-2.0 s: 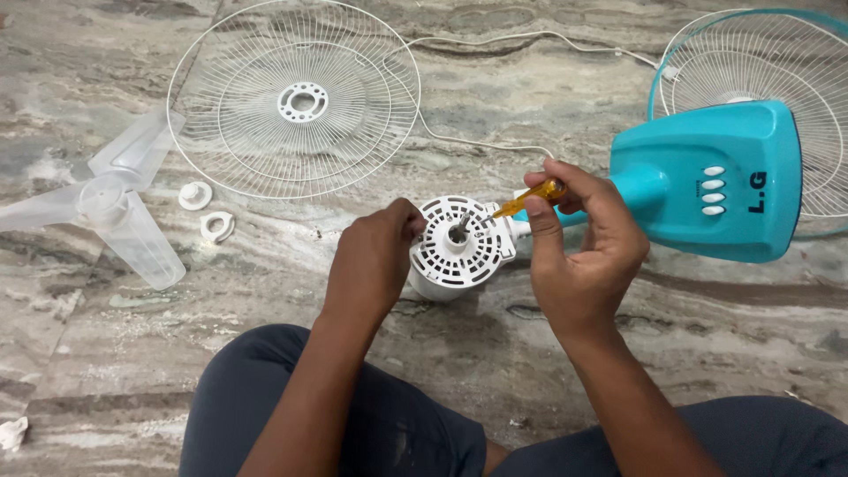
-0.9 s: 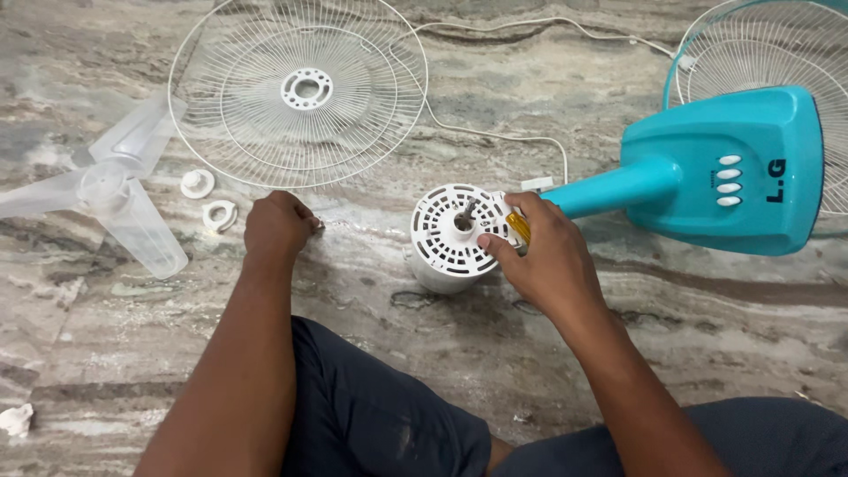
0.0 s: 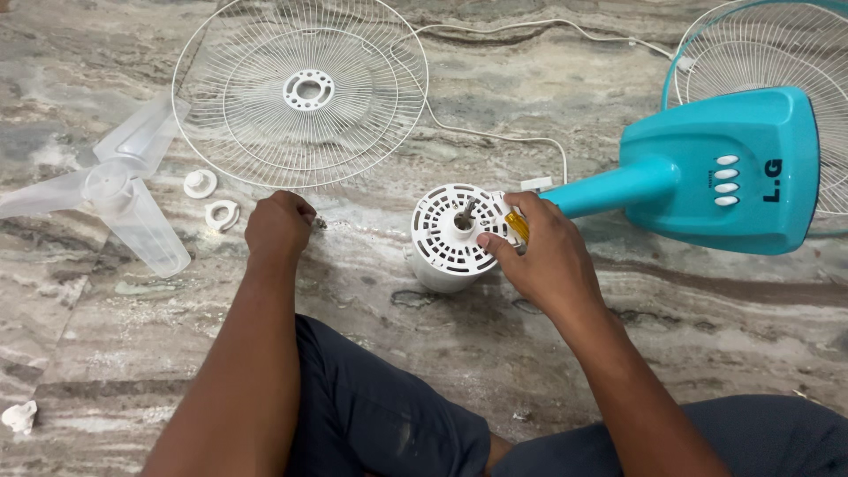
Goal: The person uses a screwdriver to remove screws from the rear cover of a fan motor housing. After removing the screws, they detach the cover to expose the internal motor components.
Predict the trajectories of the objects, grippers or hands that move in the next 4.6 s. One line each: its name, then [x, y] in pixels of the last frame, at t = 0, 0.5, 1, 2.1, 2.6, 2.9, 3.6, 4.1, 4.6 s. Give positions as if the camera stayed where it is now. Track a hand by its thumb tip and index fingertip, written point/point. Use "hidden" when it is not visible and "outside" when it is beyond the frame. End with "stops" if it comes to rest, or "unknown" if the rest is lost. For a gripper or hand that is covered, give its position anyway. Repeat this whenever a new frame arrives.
yellow-handled screwdriver: [518, 227] [519, 223] [548, 191] [518, 198] [515, 204] [516, 203] [517, 204] [509, 207] [505, 204]
left hand: [310, 217]/[312, 214] [482, 284]/[450, 173] [477, 302]/[462, 192] [484, 289]/[470, 230] [484, 288]/[470, 229] [483, 288]/[468, 234] [484, 291]/[470, 232] [484, 288]/[469, 228] [485, 287]/[473, 225]
right hand: [479, 240]/[510, 205] [484, 240]/[510, 208] [553, 174]/[575, 160] [495, 209]/[521, 187] [497, 213]/[511, 191] [516, 210]/[525, 167] [503, 205]/[518, 173] [483, 222]/[499, 181] [503, 200]/[505, 175]

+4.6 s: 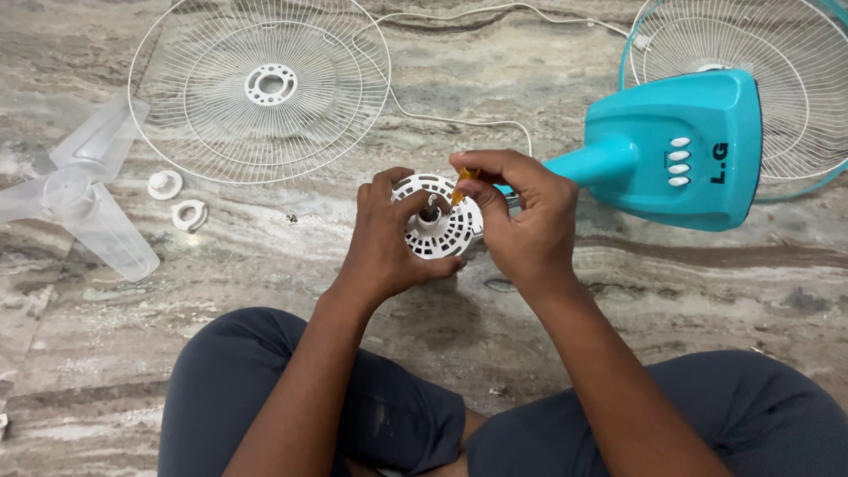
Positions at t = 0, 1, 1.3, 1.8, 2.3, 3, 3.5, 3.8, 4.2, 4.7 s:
right hand: [460, 181]/[460, 156] [450, 189]/[466, 144] [457, 178]/[467, 151] [443, 191]/[453, 157] [471, 175]/[460, 150] [462, 182]/[463, 155] [449, 190]/[461, 165] [474, 174]/[467, 150] [459, 184]/[457, 158] [446, 194]/[457, 159]

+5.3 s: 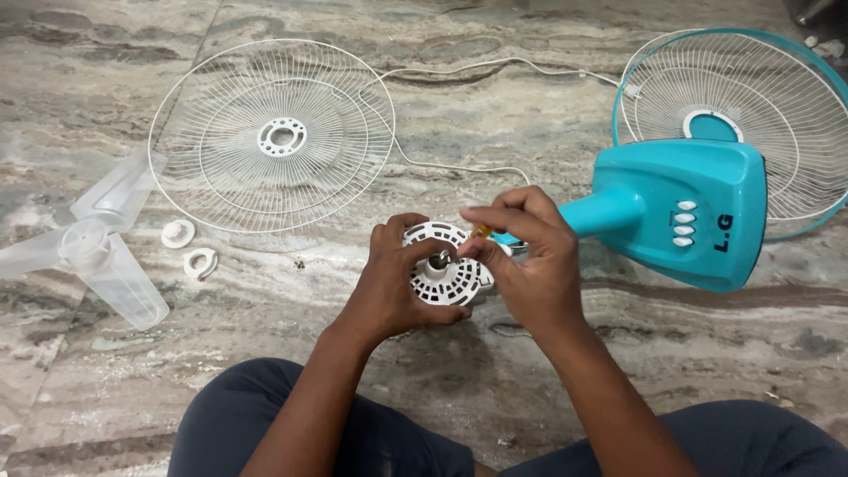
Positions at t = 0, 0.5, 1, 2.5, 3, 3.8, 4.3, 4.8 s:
yellow-handled screwdriver: [478, 233] [470, 234] [473, 235] [496, 249] [507, 207] [480, 226] [481, 226] [474, 230]
left hand: [461, 321]/[450, 256] [462, 321]/[451, 255] [461, 320]/[452, 255] [455, 265]/[449, 259] [465, 287]/[452, 260] stops
right hand: [456, 247]/[462, 208] [450, 253]/[461, 214] [476, 234]/[463, 205] [478, 260]/[487, 241] [489, 214]/[502, 187] [465, 233]/[477, 208] [464, 234]/[475, 209] [469, 237]/[471, 194]

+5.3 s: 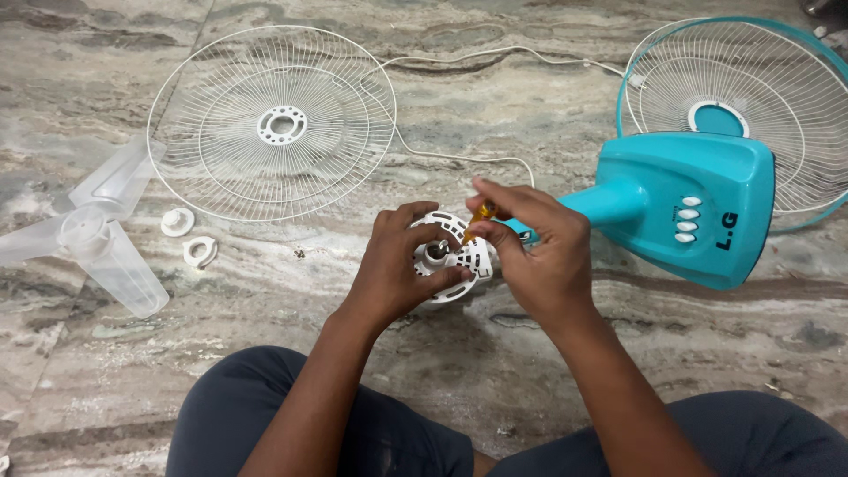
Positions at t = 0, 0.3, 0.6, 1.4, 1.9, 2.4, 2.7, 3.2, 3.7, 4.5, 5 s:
yellow-handled screwdriver: [478, 219] [476, 222] [476, 224] [468, 228] [488, 217] [518, 217] [522, 193] [488, 248] [487, 240] [486, 225] [496, 233]
left hand: [467, 281]/[451, 247] [466, 281]/[450, 246] [466, 280]/[452, 244] [465, 279]/[451, 245] [463, 272]/[451, 247] [458, 254]/[448, 246] [458, 257]/[450, 248] [463, 289]/[446, 212] [460, 298]/[448, 210] [466, 254]/[455, 235] [458, 239]/[452, 235]
right hand: [473, 224]/[473, 180] [460, 236]/[461, 199] [476, 226]/[474, 186] [454, 249]/[458, 206] [508, 203]/[493, 168] [524, 186]/[503, 169] [523, 194]/[505, 172] [459, 262]/[464, 251] [462, 278]/[467, 250] [464, 227]/[467, 227] [460, 225]/[464, 227]

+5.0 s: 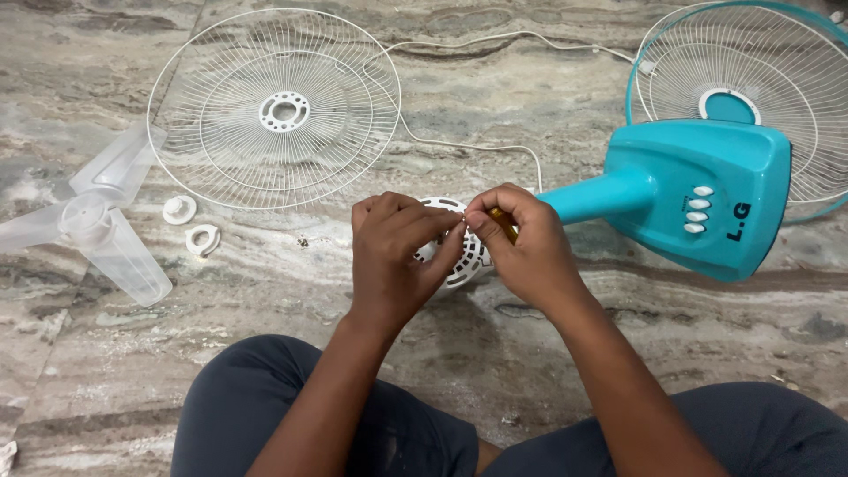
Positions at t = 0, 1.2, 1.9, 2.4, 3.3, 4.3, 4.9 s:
yellow-handled screwdriver: [502, 223] [499, 227] [500, 227] [498, 228] [531, 187] [477, 211] [468, 220]
small metal screw: [465, 225] [295, 239] [300, 243] [302, 242] hidden hidden hidden
left hand: [463, 228]/[457, 224] [300, 250]/[288, 239] [303, 251]/[288, 241] [295, 247]/[293, 238] [442, 296]/[437, 204] [447, 314]/[438, 226] [446, 315]/[439, 227]
right hand: [466, 214]/[470, 216] [465, 226]/[473, 221] [466, 229]/[473, 224] [463, 231]/[471, 224] [529, 177]/[549, 152] [465, 219]/[480, 192] [450, 226]/[461, 204]

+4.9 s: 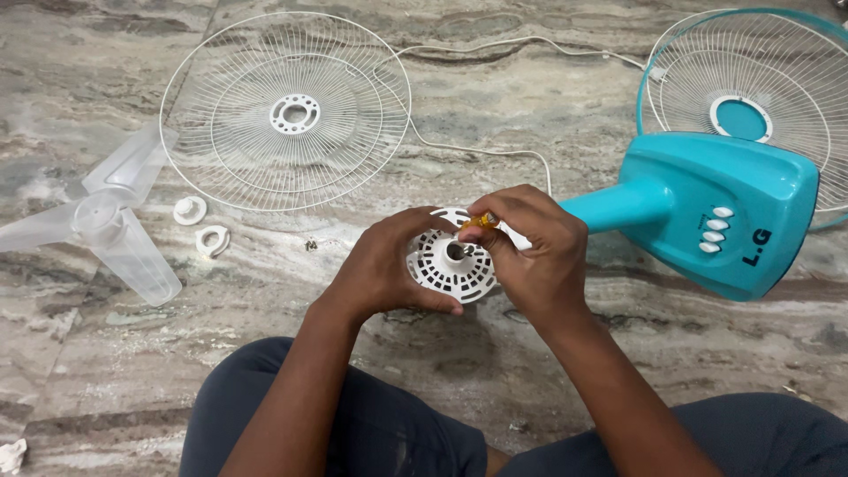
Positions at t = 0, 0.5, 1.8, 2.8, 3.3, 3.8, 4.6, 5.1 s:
right hand: [462, 229]/[473, 207] [483, 226]/[477, 210] [466, 221]/[477, 211] [467, 223]/[495, 203] [484, 218]/[468, 185] [476, 216]/[480, 175] [493, 210]/[476, 187] [457, 219]/[472, 195]

